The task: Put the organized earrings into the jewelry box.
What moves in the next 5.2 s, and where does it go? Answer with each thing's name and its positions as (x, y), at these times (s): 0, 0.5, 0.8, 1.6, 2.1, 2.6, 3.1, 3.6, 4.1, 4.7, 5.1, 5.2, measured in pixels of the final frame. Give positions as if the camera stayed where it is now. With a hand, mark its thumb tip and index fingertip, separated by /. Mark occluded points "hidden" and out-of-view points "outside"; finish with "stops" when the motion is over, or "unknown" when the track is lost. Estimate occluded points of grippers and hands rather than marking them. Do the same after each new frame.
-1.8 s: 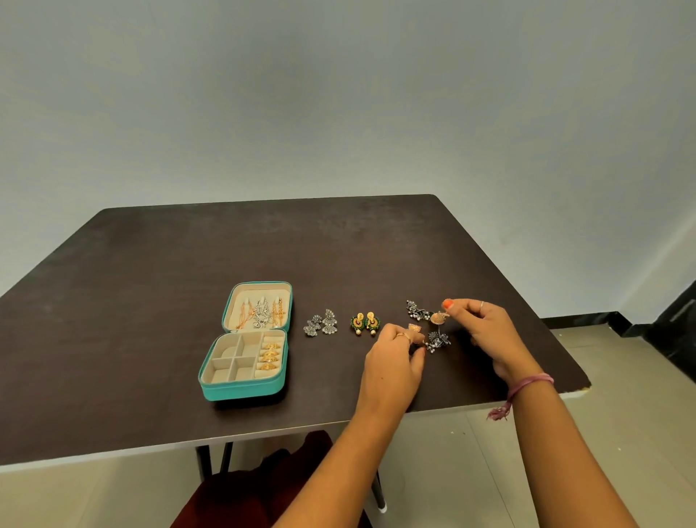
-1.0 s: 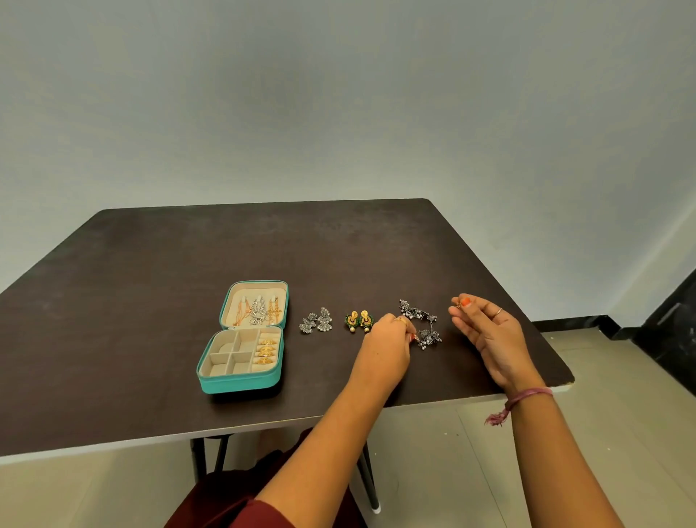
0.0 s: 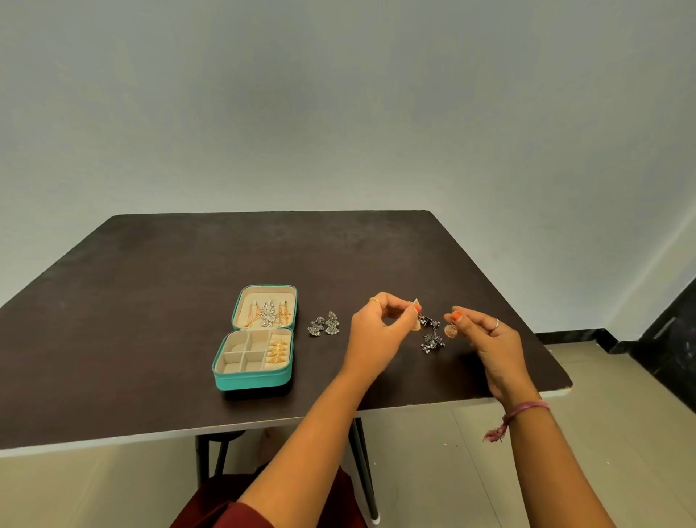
gold and peach bell earring: (415, 318) (375, 306) (342, 307) (325, 362) (319, 360) stops
gold and peach bell earring: (451, 328) (414, 317) (389, 324) (339, 364) (332, 363) (339, 362) stops
dark oxidized dangling earring: (437, 341) (437, 341) (437, 341) (437, 341) (437, 341) (437, 341) (437, 341) (437, 341) (430, 341) (449, 331) hidden hidden
left hand: (417, 306)/(411, 311) (371, 299)/(380, 286) (339, 314)/(346, 287) (325, 355)/(330, 347) (324, 348)/(326, 345) (314, 310)/(322, 309) (369, 315)/(379, 316) (413, 341)/(418, 329) (423, 346)/(422, 331) (427, 342)/(428, 327) (463, 373)/(464, 328) (468, 378)/(463, 326)
right hand: (454, 316)/(451, 307) (432, 298)/(414, 297) (398, 325)/(387, 303) (341, 355)/(334, 346) (334, 352)/(332, 345) (348, 348)/(343, 345) (448, 326)/(441, 316) (456, 333)/(451, 324) (435, 345)/(434, 329) (463, 324)/(454, 316) stops

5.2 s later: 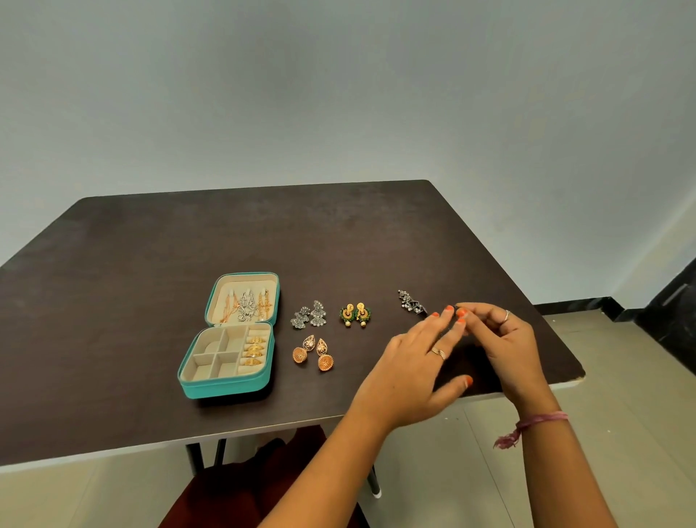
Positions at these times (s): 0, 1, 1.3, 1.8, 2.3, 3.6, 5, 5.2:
dark oxidized dangling earring: hidden hidden (385, 322) (386, 321) (385, 306) (386, 306) (360, 308) (354, 329)
dark oxidized dangling earring: (415, 307) (415, 307) (415, 307) (415, 307) (415, 307) (405, 300) (406, 303) (396, 315)
silver dangling bell earring: (405, 297) (405, 297) (405, 299) (423, 291) (434, 290) (441, 313) stops
left hand: (469, 374)/(463, 314) (400, 307)/(397, 297) (386, 299)/(386, 288) (387, 300)/(387, 288) (390, 308)/(384, 291) (390, 313)/(388, 291) (353, 294)/(364, 284) (352, 303)/(362, 291)
right hand: (465, 315)/(456, 307) (440, 310)/(432, 299) (411, 301)/(410, 296) (430, 277)/(422, 279) (439, 276)/(433, 271) (418, 292)/(413, 286) (415, 276)/(406, 264) (404, 286)/(393, 276)

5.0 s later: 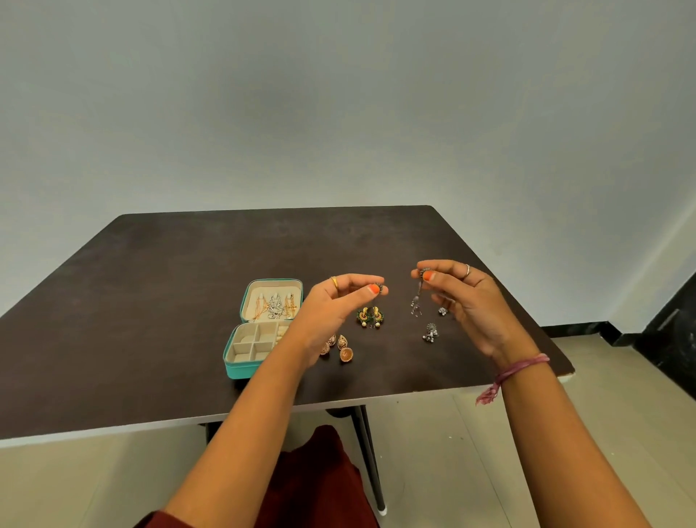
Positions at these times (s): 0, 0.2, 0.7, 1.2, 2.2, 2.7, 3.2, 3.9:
dark oxidized dangling earring: (381, 299) (375, 318) (375, 345) (377, 352) stops
dark oxidized dangling earring: (418, 296) (409, 308) (395, 330) (387, 349) (388, 354) stops
left hand: (374, 289)/(383, 281) (373, 297)/(381, 288) (375, 321)/(377, 316) (376, 335)/(379, 332) (369, 336)/(361, 335) (387, 314)/(395, 311) (415, 312)/(423, 309) (425, 315)/(432, 319)
right hand: (425, 275)/(417, 265) (416, 284)/(407, 275) (407, 299)/(391, 300) (396, 317)/(384, 326) (394, 334)/(383, 330) (467, 308)/(458, 301) (452, 302)/(449, 293) (456, 311)/(451, 307)

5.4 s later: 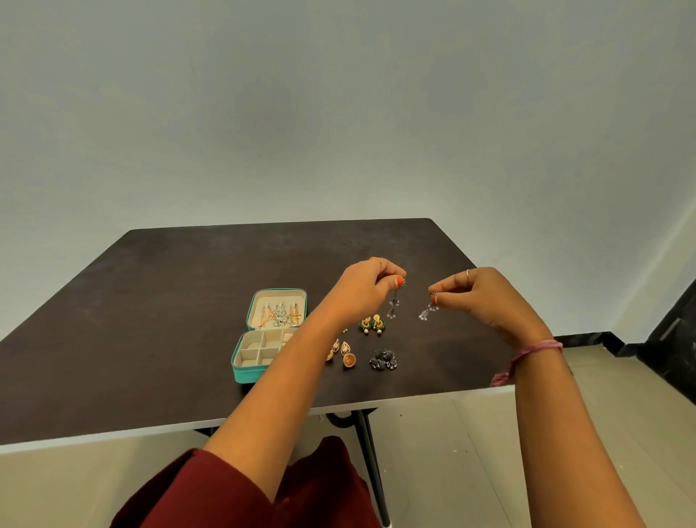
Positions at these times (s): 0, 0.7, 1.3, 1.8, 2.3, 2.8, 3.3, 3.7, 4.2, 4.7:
silver dangling bell earring: (394, 303) (387, 306) (384, 300) (374, 298) (362, 299) (373, 282) (385, 298) (394, 302) (408, 325) (412, 336)
silver dangling bell earring: (428, 310) (411, 307) (399, 299) (381, 288) (367, 297) (391, 294) (398, 298) (412, 298) (421, 325) (422, 335)
left hand: (398, 274)/(405, 271) (400, 280)/(403, 275) (389, 277)/(388, 270) (389, 283)/(389, 271) (387, 279)/(384, 269) (394, 265)/(384, 250) (391, 266)/(394, 260) (396, 268)/(403, 265) (409, 302)/(414, 300) (413, 317)/(415, 317)
right hand: (434, 295)/(428, 290) (408, 293)/(407, 277) (391, 293)/(388, 273) (396, 290)/(390, 266) (390, 294)/(381, 269) (404, 272)/(396, 262) (400, 280)/(395, 270) (416, 280)/(408, 273) (424, 307)/(421, 303) (425, 320)/(422, 320)

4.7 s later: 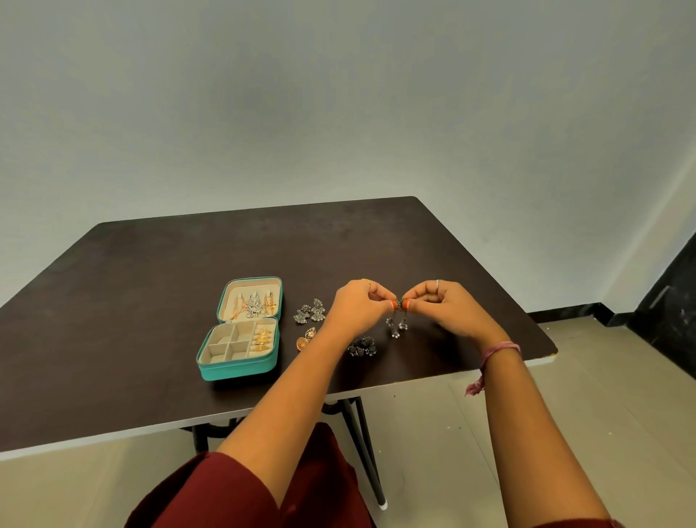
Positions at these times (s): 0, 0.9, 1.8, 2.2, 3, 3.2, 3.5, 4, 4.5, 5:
silver fan-shaped earring: (302, 315) (302, 315) (302, 315) (300, 317) (245, 258) (224, 256) (202, 271) (183, 312) (192, 350) (202, 366)
silver fan-shaped earring: (318, 310) (318, 310) (318, 310) (312, 311) (275, 276) (256, 276) (237, 286) (214, 311) (218, 329) (222, 330)
left hand: (393, 301)/(395, 300) (363, 300)/(370, 302) (307, 294)/(304, 298) (298, 312)/(302, 305) (249, 248)/(260, 245) (230, 250)/(240, 243) (214, 263)/(225, 259) (196, 311)/(204, 304) (208, 341)/(212, 337) (223, 359)/(220, 355)
right hand: (405, 303)/(402, 303) (409, 305)/(402, 303) (315, 293)/(315, 286) (313, 300)/(309, 297) (279, 269)/(274, 261) (266, 265)/(260, 262) (256, 278)/(247, 272) (229, 307)/(223, 297) (237, 325)/(232, 314) (240, 327)/(237, 315)

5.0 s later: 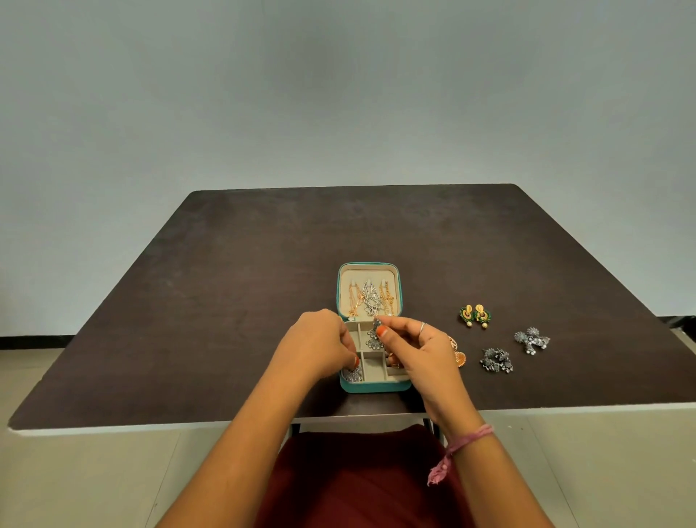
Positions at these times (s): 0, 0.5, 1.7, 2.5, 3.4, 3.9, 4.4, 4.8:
gold and peach bell earring: (433, 345) (433, 345) (433, 345) (433, 345) (433, 345) (432, 346) (440, 340) (423, 310)
gold and peach bell earring: (458, 355) (458, 355) (458, 355) (458, 355) (458, 355) (456, 356) (460, 358) (457, 324)
silver fan-shaped earring: (375, 335) (375, 335) (350, 364) (363, 361) stops
left hand: (354, 357)/(352, 353) (354, 363)/(348, 351) (340, 353)/(330, 354) (335, 332)/(335, 337) (394, 294)/(395, 301) (437, 326)/(431, 325) (440, 330)/(443, 323) (425, 293)/(432, 288)
right hand: (379, 328)/(376, 316) (378, 329)/(374, 317) (353, 360)/(348, 354) (390, 343)/(383, 340) (448, 310)/(442, 307) (448, 339)/(447, 339) (456, 344)/(453, 347) (457, 311)/(455, 312)

